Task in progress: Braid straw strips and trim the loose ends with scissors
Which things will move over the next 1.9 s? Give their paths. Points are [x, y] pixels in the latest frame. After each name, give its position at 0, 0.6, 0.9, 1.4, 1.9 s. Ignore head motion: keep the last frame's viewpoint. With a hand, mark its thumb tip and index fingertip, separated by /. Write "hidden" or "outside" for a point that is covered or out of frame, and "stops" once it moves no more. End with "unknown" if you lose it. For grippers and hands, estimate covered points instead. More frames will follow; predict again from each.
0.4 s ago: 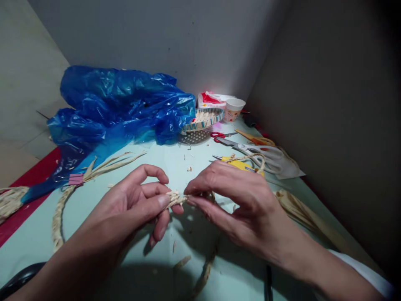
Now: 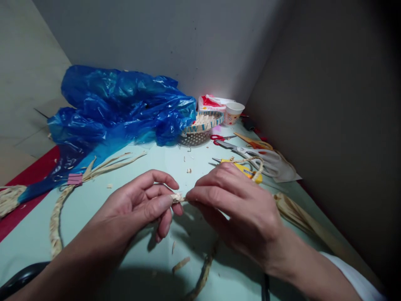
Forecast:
left hand: [176, 189]/[176, 192] [167, 199]/[164, 187] [167, 201]/[176, 191] [182, 205]/[185, 208] [185, 202]/[183, 204]
right hand: [199, 202]/[188, 203] [196, 211]/[191, 200] [197, 204]/[193, 207] [204, 208]/[190, 211] [233, 160]/[226, 145]

